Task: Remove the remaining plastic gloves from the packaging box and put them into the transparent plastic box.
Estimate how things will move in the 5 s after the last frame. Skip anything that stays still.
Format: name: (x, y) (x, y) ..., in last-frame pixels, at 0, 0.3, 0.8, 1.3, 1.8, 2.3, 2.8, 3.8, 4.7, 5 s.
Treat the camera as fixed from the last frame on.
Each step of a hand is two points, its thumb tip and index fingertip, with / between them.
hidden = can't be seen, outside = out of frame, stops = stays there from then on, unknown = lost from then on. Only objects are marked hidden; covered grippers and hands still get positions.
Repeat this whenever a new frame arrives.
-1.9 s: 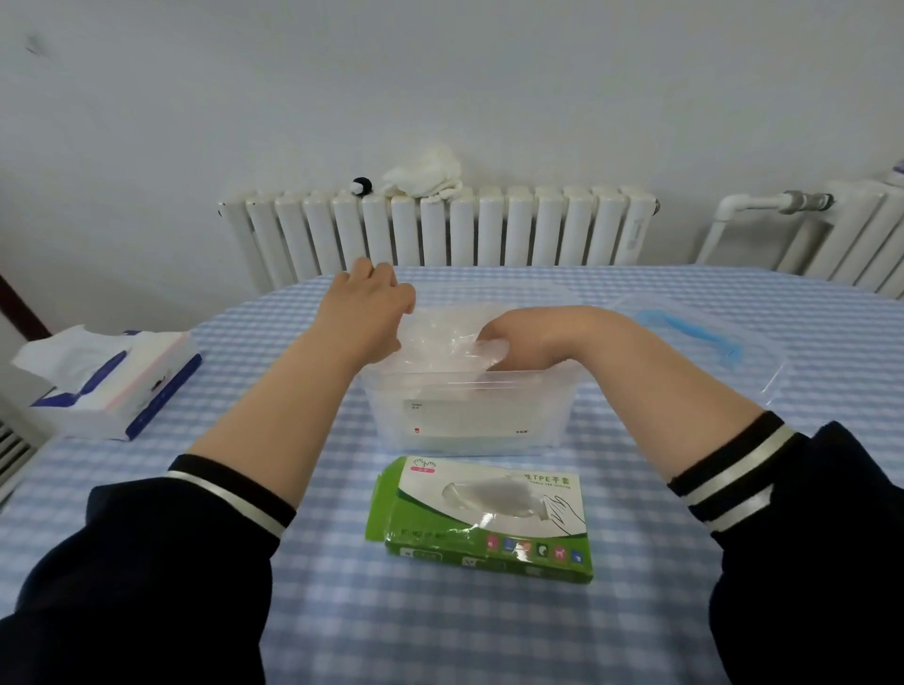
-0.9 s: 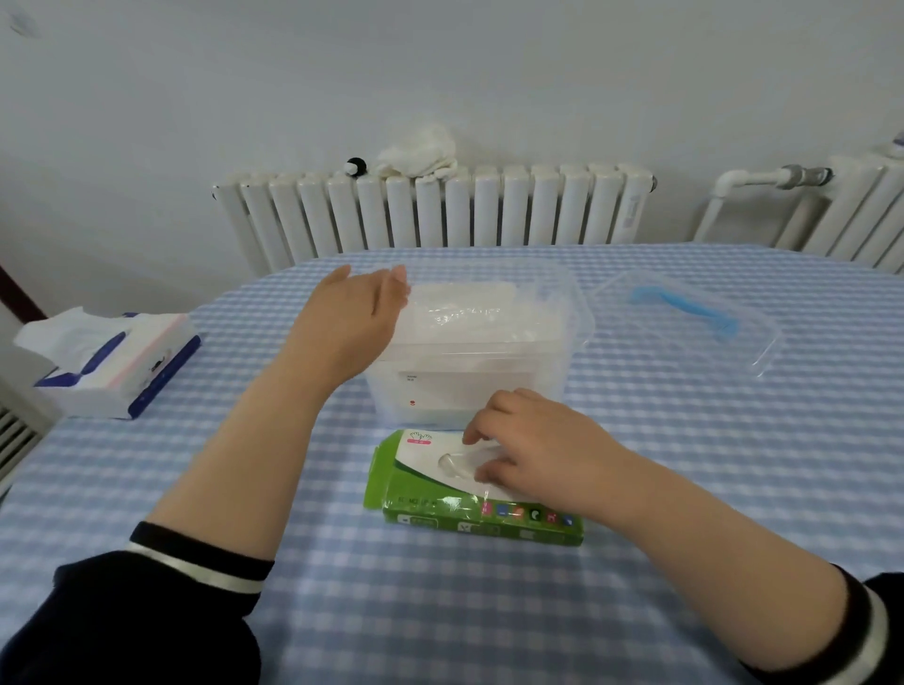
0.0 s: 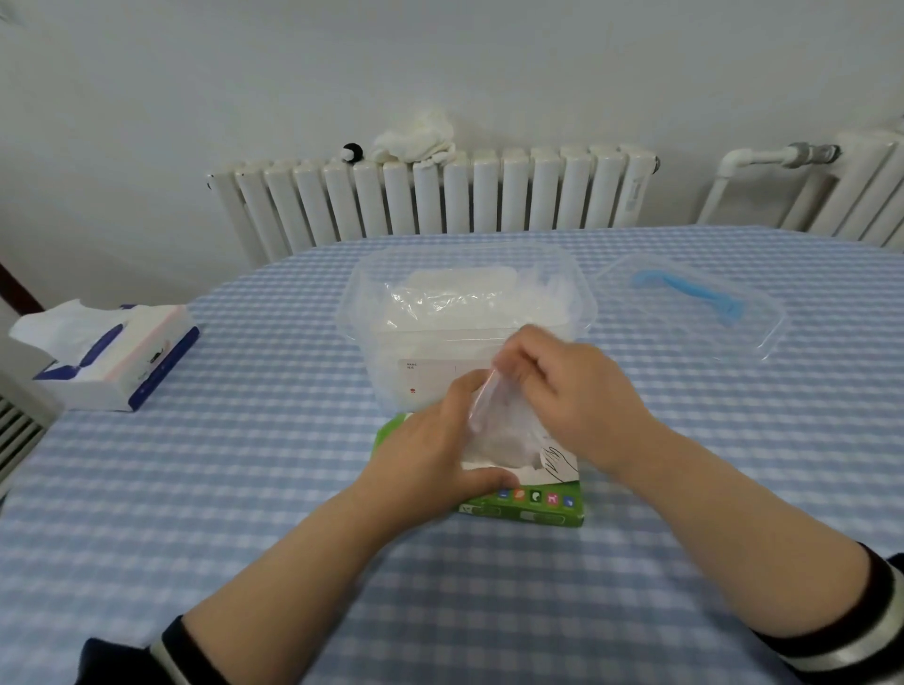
clear plastic glove: (504, 419) (554, 363) (586, 374) (544, 289) (451, 296) (464, 298) (464, 298) hidden hidden hidden
clear plastic glove: hidden hidden hidden hidden hidden hidden hidden (524, 372) (511, 272) (445, 290)
left hand: (521, 475)/(489, 370) (522, 443)/(489, 375) (574, 411)/(558, 354) (485, 222)/(493, 231) (426, 260)/(418, 229) (377, 274)/(409, 290) (449, 315)/(418, 288) (528, 459)/(483, 403) (498, 217)/(488, 255) (448, 258)/(433, 258)
right hand: (492, 349)/(498, 371) (578, 263)/(607, 323) (563, 288)/(578, 330) (636, 223)/(639, 215) (450, 296)/(467, 332) (489, 276)/(495, 285) (471, 462)/(471, 416) (560, 277)/(571, 333) (559, 282)/(540, 301) (467, 287)/(468, 259)

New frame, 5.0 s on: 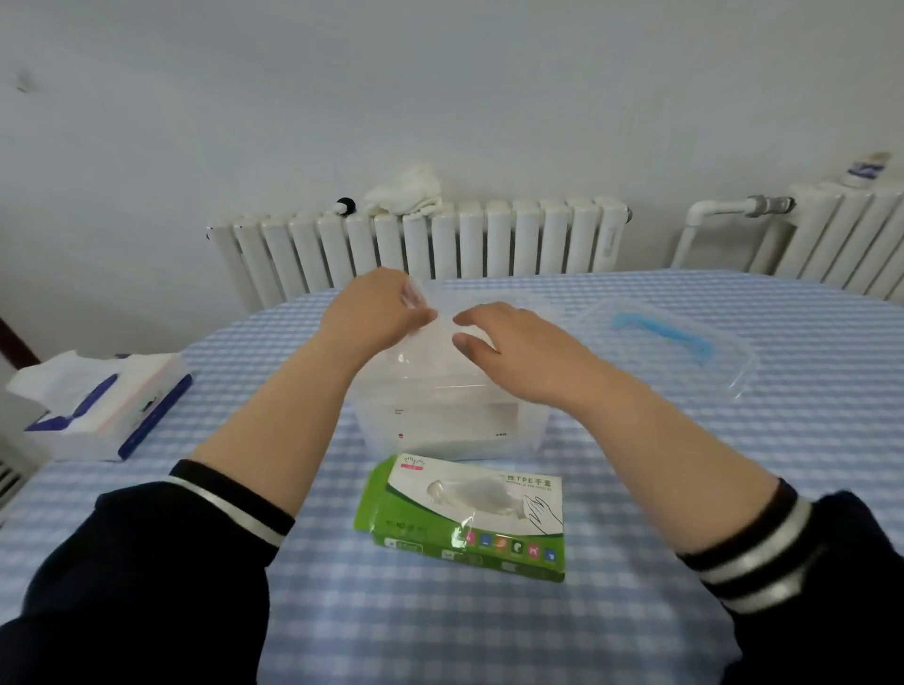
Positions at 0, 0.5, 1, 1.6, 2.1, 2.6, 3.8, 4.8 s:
green and white glove box: (465, 517) (465, 517) (465, 517) (465, 517) (481, 531) (479, 529) (465, 517) (465, 517)
clear plastic glove: (431, 339) (427, 347) (449, 344) (449, 344) (449, 344) (449, 344) hidden hidden
clear plastic glove: hidden hidden hidden hidden hidden hidden (542, 441) (425, 344)
left hand: (434, 308)/(419, 308) (392, 339)/(389, 296) (375, 338)/(390, 341) (410, 393)/(418, 370) (500, 520)/(484, 430) (490, 536)/(477, 431) (513, 399)/(517, 387) (392, 332)/(371, 280)
right hand: (451, 337)/(452, 309) (451, 369)/(457, 319) (510, 326)/(511, 333) (460, 509)/(464, 465) (475, 461)/(493, 470) (465, 476)/(481, 475) (547, 351)/(541, 399) (458, 344)/(472, 329)

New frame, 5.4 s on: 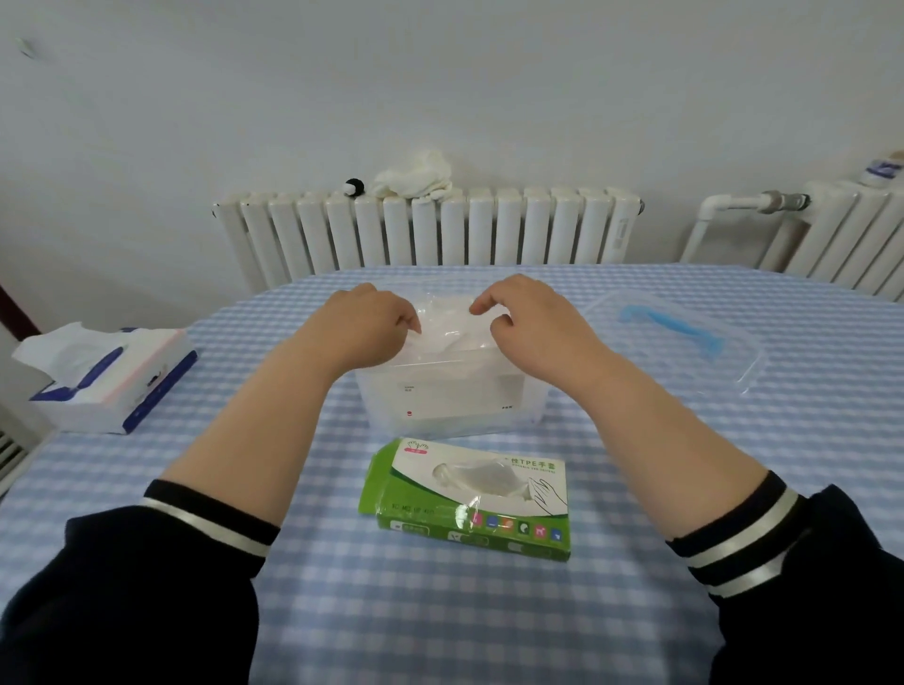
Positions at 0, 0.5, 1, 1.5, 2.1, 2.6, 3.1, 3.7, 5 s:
green and white glove box: (469, 497) (469, 497) (469, 497) (484, 507) (492, 505) (469, 497) stops
clear plastic glove: hidden hidden hidden hidden (527, 416) (565, 434) (579, 330) (442, 300) (450, 318)
left hand: (392, 308)/(418, 322) (387, 324)/(422, 349) (408, 280)/(412, 303) (500, 504)/(478, 413) (502, 508)/(473, 417) (549, 493)/(535, 405) (561, 253)/(554, 268) (400, 263)/(390, 260) (448, 317)/(419, 349)
right hand: (504, 312)/(470, 302) (535, 329)/(493, 323) (466, 466)/(460, 424) (470, 455)/(480, 458) (563, 331)/(545, 368) (570, 337)/(553, 378) (576, 353)/(564, 386) (460, 307)/(453, 320) (453, 334)/(467, 354)

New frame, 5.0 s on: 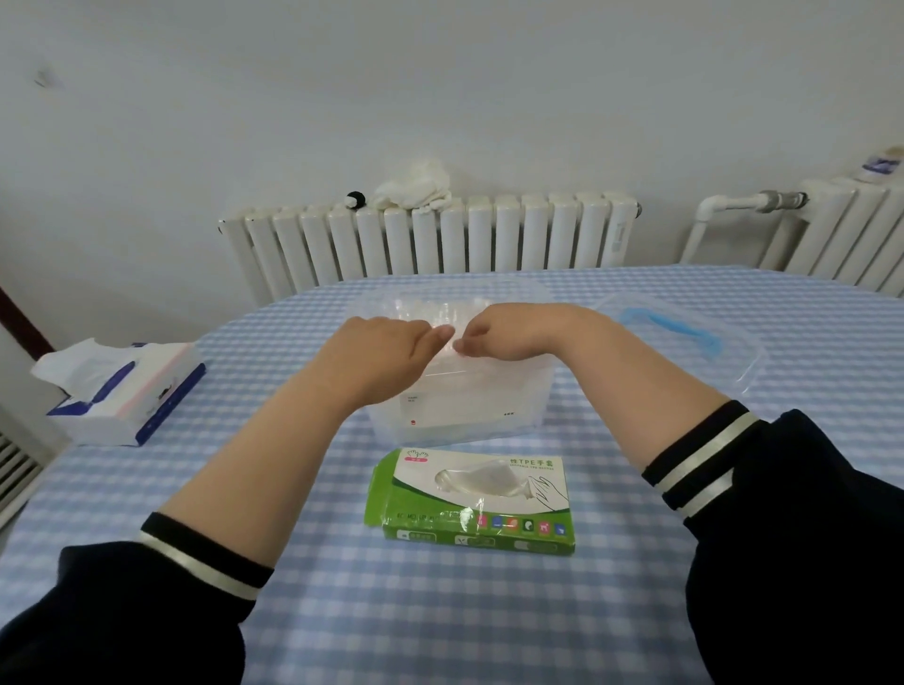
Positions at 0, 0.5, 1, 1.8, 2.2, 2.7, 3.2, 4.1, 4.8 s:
clear plastic glove: hidden hidden hidden hidden hidden hidden hidden (551, 433) (503, 323)
left hand: (446, 324)/(420, 356) (426, 309)/(409, 352) (417, 345)/(397, 313) (378, 319)/(402, 308) (385, 337)/(380, 310) (354, 335)/(342, 311) (501, 517)/(485, 406) (555, 438)/(550, 386) (468, 231)/(451, 222)
right hand: (452, 341)/(467, 360) (487, 285)/(490, 315) (539, 326)/(528, 342) (521, 419)/(517, 434) (502, 440)/(501, 453) (469, 490)/(469, 446) (479, 450)/(487, 459) (544, 323)/(552, 383) (556, 331)/(530, 335)

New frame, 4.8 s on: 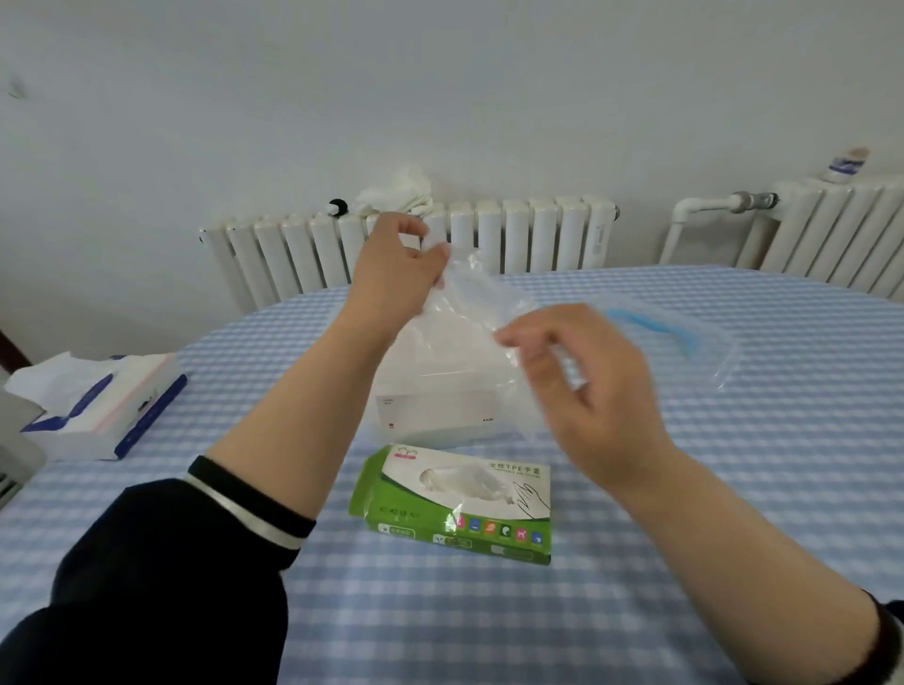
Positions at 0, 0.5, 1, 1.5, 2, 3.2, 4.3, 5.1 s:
clear plastic glove: (473, 325) (408, 334) (418, 336) (418, 336) (418, 336) hidden hidden hidden
clear plastic glove: hidden hidden hidden hidden hidden (520, 404) (410, 337) (428, 331)
left hand: (442, 236)/(426, 227) (384, 320)/(371, 324) (400, 340)/(370, 318) (340, 335)/(350, 322) (480, 484)/(460, 405) (521, 385)/(507, 285) (376, 335)/(371, 288) (378, 324)/(394, 353)
right hand: (525, 331)/(502, 336) (412, 337)/(448, 358) (435, 325)/(492, 330) (466, 376)/(475, 385) (449, 462)/(462, 452) (511, 349)/(520, 396) (435, 365)/(441, 336) (481, 364)/(472, 360)

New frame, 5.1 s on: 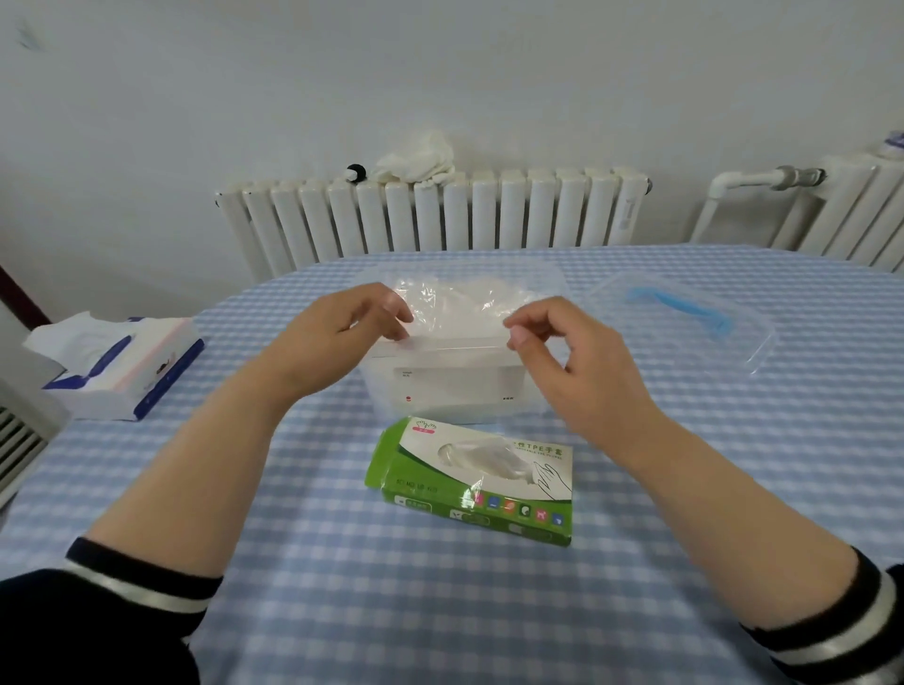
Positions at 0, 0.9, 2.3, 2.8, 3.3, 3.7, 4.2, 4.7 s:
green and white glove box: (475, 479) (485, 494) (473, 481) (473, 481) (473, 481) (473, 481) (473, 481) (483, 491)
clear plastic glove: hidden (484, 454) (445, 287) (449, 313) (449, 304) stops
left hand: (402, 293)/(417, 324) (505, 492)/(489, 380) (415, 236)/(411, 237) (428, 287)/(406, 318) (374, 294)/(380, 303) (378, 270)/(383, 287) (359, 296)/(359, 286) (494, 429)/(482, 370)
right hand: (510, 339)/(501, 334) (476, 422)/(488, 429) (472, 291)/(469, 274) (459, 334)/(475, 310) (509, 314)/(525, 327) (469, 391)/(479, 400) (461, 435)/(466, 420) (474, 446)/(490, 443)

